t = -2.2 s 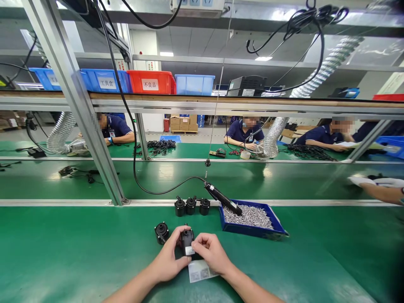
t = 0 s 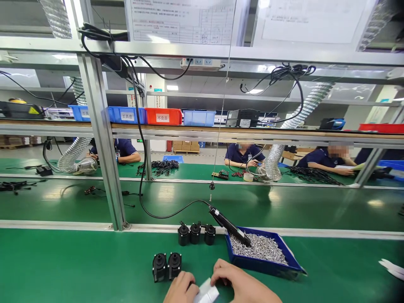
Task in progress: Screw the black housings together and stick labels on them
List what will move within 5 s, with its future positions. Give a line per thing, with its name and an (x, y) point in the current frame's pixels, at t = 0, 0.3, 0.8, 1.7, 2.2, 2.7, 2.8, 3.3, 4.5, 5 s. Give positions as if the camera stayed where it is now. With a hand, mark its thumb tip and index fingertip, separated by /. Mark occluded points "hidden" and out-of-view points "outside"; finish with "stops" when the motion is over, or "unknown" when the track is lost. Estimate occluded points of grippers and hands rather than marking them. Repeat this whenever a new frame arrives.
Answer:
white label backing sheet: (206, 293) (196, 280) (196, 280) (192, 273) (194, 276) (192, 270) (192, 272) (195, 280) (178, 285) hidden
small silver label: hidden hidden hidden hidden hidden (203, 242) (203, 243) (195, 247) (214, 234) (205, 239)
left hand: (197, 300)/(198, 292) (186, 289)/(196, 279) (193, 284)/(198, 279) (191, 271)/(190, 281) (190, 270)/(187, 285) (190, 267)/(190, 276) (191, 267)/(190, 280) (195, 276)/(192, 292) (172, 282)/(161, 291) (189, 278)/(186, 299)
right hand: outside/(211, 289) (208, 297)/(201, 269) (204, 295)/(197, 273) (201, 272)/(204, 282) (205, 269)/(207, 277) (204, 268)/(205, 249) (204, 270)/(205, 251) (202, 278)/(205, 246) (211, 261)/(216, 241) (203, 278)/(209, 251)

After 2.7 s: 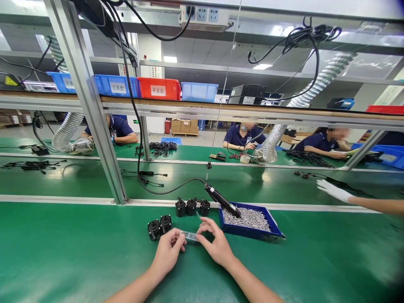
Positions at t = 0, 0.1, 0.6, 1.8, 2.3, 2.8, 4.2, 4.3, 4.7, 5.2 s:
black cylindrical housing: (181, 208) (181, 208) (181, 208) (181, 208) (181, 208) (181, 208) (181, 208) (181, 208) (181, 208) (189, 237)
white label backing sheet: (188, 236) (188, 237) (191, 243) (175, 247) hidden hidden (151, 187) stops
small silver label: hidden hidden hidden hidden (190, 243) (189, 247) (199, 231) (201, 231) (201, 231) (207, 226)
small silver label: (198, 215) (198, 215) (191, 218) (208, 208) (200, 212) (199, 211) (210, 208) (211, 207) (208, 208) (216, 207)
left hand: (186, 233)/(186, 240) (187, 234)/(186, 243) (190, 240)/(187, 252) (170, 244)/(160, 251) (185, 242)/(182, 257) (185, 245)/(184, 258) (164, 226)/(172, 226) (158, 223)/(167, 218) (181, 219)/(169, 198) (192, 245)/(178, 213)
right hand: (198, 234)/(200, 220) (198, 235)/(199, 221) (196, 241)/(200, 217) (205, 229)/(210, 213) (197, 242)/(203, 221) (198, 240)/(201, 219) (206, 228)/(209, 214) (206, 228)/(209, 213) (204, 230)/(208, 213) (210, 227)/(215, 212)

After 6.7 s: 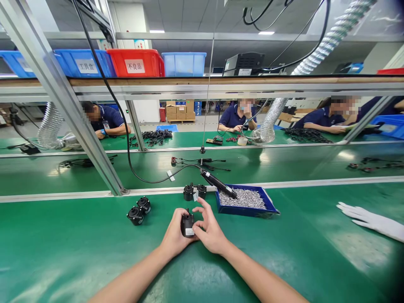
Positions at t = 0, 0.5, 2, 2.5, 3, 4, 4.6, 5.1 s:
black cylindrical housing: (187, 225) (187, 225) hidden hidden (155, 202) stops
black cylindrical housing: (189, 192) (189, 192) hidden hidden hidden (187, 221) stops
small silver label: (195, 196) (195, 197) hidden hidden hidden (196, 206) (188, 227) (188, 227)

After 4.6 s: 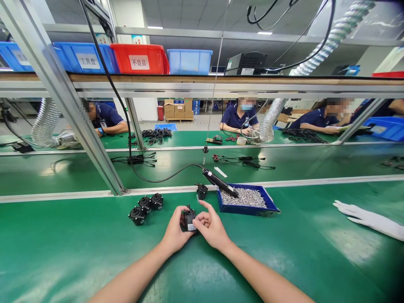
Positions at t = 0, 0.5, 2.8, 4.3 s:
black cylindrical housing: (188, 221) (188, 220) (167, 202) (167, 202)
black cylindrical housing: (201, 192) (201, 192) (193, 221) (189, 221)
left hand: (196, 229)/(189, 213) (196, 228)/(190, 213) (195, 239)/(192, 205) (192, 226)/(193, 213)
right hand: (194, 220)/(199, 202) (194, 221)/(199, 203) (201, 217)/(200, 200) (192, 222)/(197, 226)

